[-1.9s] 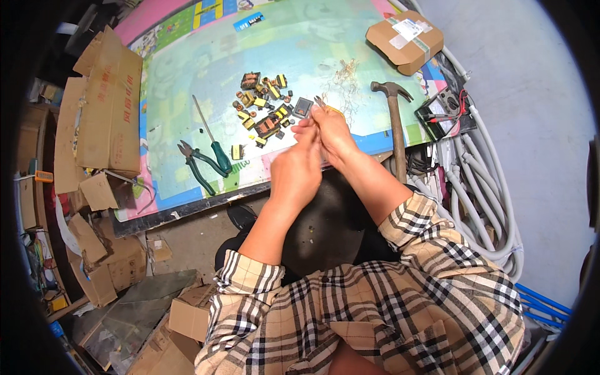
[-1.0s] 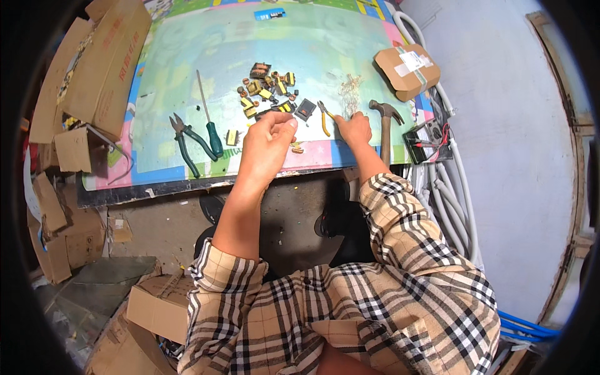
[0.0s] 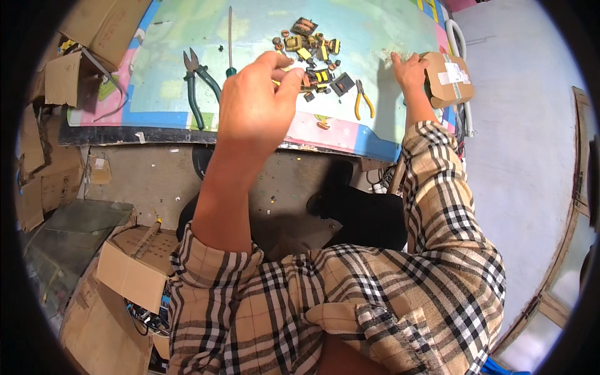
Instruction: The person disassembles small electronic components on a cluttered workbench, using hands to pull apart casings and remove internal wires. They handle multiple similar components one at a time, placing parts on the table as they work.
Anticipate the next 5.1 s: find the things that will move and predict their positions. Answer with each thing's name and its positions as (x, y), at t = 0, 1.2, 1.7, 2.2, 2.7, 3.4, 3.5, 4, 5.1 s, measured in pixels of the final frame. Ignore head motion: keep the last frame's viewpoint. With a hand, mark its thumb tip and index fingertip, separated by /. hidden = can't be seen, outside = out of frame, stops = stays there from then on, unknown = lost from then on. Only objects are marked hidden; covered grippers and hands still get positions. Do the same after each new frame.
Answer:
small transformer bobbin: (322, 124) (315, 93) (331, 93) (348, 95) (351, 97) (330, 104) (329, 104) (329, 106) (292, 130)
left hand: (301, 71)/(287, 65) (306, 84)/(301, 98) (322, 80)/(319, 93) (300, 72)/(296, 87) (284, 71)/(284, 73) (327, 106)/(319, 106) (326, 101)/(319, 104) (324, 102)/(324, 108) (251, 61)/(253, 62)
right hand: (394, 57)/(412, 57) (318, 103)/(324, 88) (336, 99)/(333, 93) (350, 99)/(348, 92) (351, 103)/(349, 92) (334, 111)/(335, 103) (334, 112)/(335, 103) (337, 109)/(335, 100) (295, 130)/(295, 138)

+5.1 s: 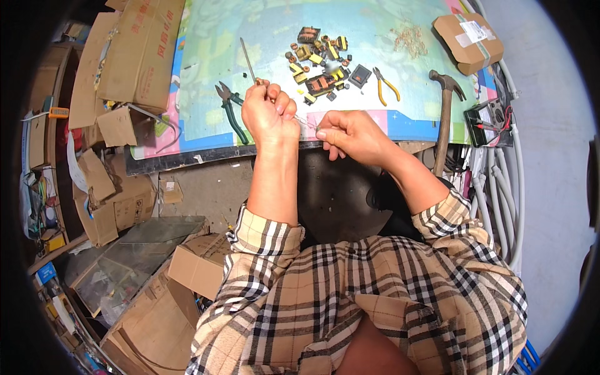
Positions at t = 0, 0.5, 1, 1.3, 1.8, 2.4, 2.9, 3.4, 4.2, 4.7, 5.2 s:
small transformer bobbin: (320, 133) (339, 110) (345, 96) (344, 95) (350, 98) (356, 96) (350, 94) (349, 94) (335, 92) (347, 93) (350, 101)
left hand: (264, 82)/(266, 83) (274, 82)/(265, 62) (342, 100)/(339, 90) (340, 98)/(337, 98) (345, 99)/(342, 96) (355, 105)/(353, 102) (345, 96)/(340, 92) (344, 99)/(341, 99) (329, 94)/(327, 94) (338, 98)/(336, 90) (343, 101)/(345, 100)
right hand: (320, 133)/(324, 140) (341, 115)/(347, 108) (352, 99)/(344, 91) (354, 97)/(348, 88) (358, 99)/(352, 89) (359, 95)/(353, 89) (356, 94)/(347, 87) (361, 94)/(357, 90) (381, 93)/(378, 92) (370, 98)/(363, 89) (361, 103)/(356, 92)

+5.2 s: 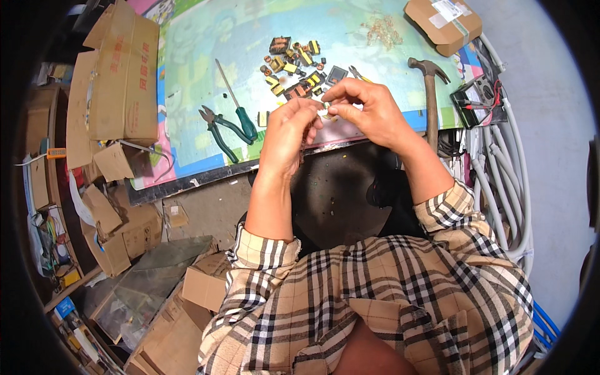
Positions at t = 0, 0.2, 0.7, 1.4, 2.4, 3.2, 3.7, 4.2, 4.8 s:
left hand: (318, 109)/(320, 107) (312, 105)/(318, 108) (320, 109)/(321, 107) (326, 119)/(321, 119) (327, 111)/(322, 112) (314, 105)/(314, 104) (316, 101)/(314, 103) (320, 108)/(318, 106) (311, 108)/(308, 109)
right hand: (334, 108)/(328, 97) (334, 107)/(328, 97) (334, 105)/(333, 108) (331, 105)/(333, 108) (334, 93)/(332, 95) (323, 107)/(322, 97) (325, 104)/(322, 104) (330, 98)/(328, 101) (322, 112)/(327, 119)

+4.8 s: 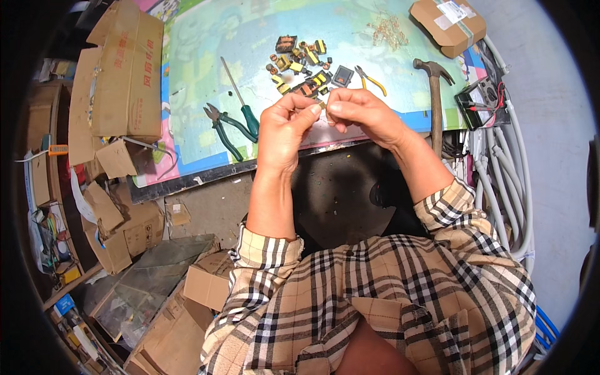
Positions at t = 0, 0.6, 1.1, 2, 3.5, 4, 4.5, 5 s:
small transformer bobbin: (322, 107) (318, 107) (319, 107) (314, 104) (319, 111) (314, 111) (302, 103) (321, 112)
left hand: (318, 106)/(315, 107) (317, 107)/(314, 108) (318, 110)/(315, 110) (314, 110)/(310, 111) (317, 112)/(313, 113) (314, 114)/(310, 115) (302, 108)/(299, 109) (318, 114)/(315, 114)
right hand: (329, 110)/(334, 118) (336, 99)/(340, 99) (336, 101)/(335, 98) (348, 96)/(348, 98) (339, 100)/(333, 93) (340, 105)/(342, 106) (347, 109)/(348, 109) (333, 109)/(333, 107)

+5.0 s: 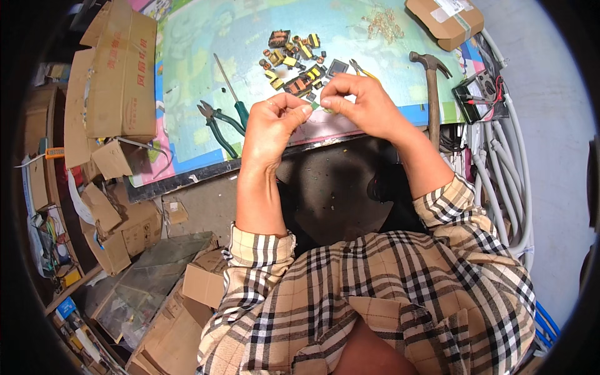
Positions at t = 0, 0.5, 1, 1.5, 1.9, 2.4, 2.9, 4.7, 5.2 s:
small transformer bobbin: (314, 106) (308, 103) (305, 116) (303, 128) (310, 112) (318, 90) stops
curly copper wire strand: hidden hidden (301, 124) (282, 111) (285, 97) (297, 125) (311, 156) (313, 162) hidden
left hand: (311, 109)/(308, 109) (304, 112)/(303, 112) (316, 133)/(321, 118) (259, 87)/(266, 83) (258, 85)/(270, 84) (306, 94)/(303, 84) (307, 93)/(308, 94) (304, 97)/(310, 89) (309, 95)/(310, 91)
right hand: (326, 103)/(326, 101) (336, 99)/(338, 99) (340, 92)/(340, 96) (317, 105)/(312, 115) (316, 106)/(313, 106) (327, 90)/(325, 92) (328, 97)/(326, 86) (328, 101)/(327, 94) (324, 97)/(321, 95)

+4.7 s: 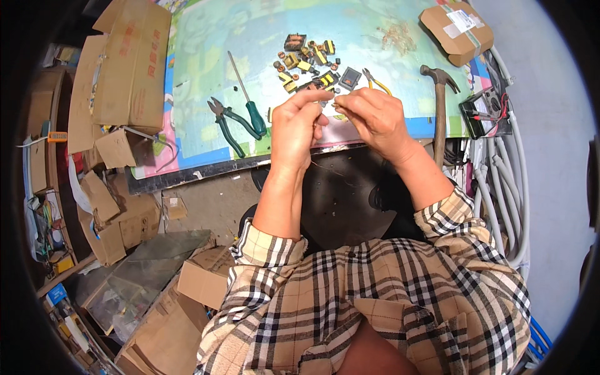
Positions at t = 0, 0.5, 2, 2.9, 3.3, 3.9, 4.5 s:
small transformer bobbin: (336, 103) (333, 100) (328, 102) (327, 99) (321, 97) (323, 99) (315, 96)
left hand: (319, 103)/(325, 95) (325, 100)/(326, 97) (318, 99)/(319, 101) (323, 97)/(322, 99) (317, 95)/(315, 97) (321, 98)/(319, 100) (310, 94)/(312, 99)
right hand: (343, 109)/(343, 101) (340, 104)/(335, 101) (334, 113)/(338, 115) (341, 106)/(343, 110) (340, 110)/(341, 108) (341, 124)/(345, 123) (355, 96)/(356, 103)

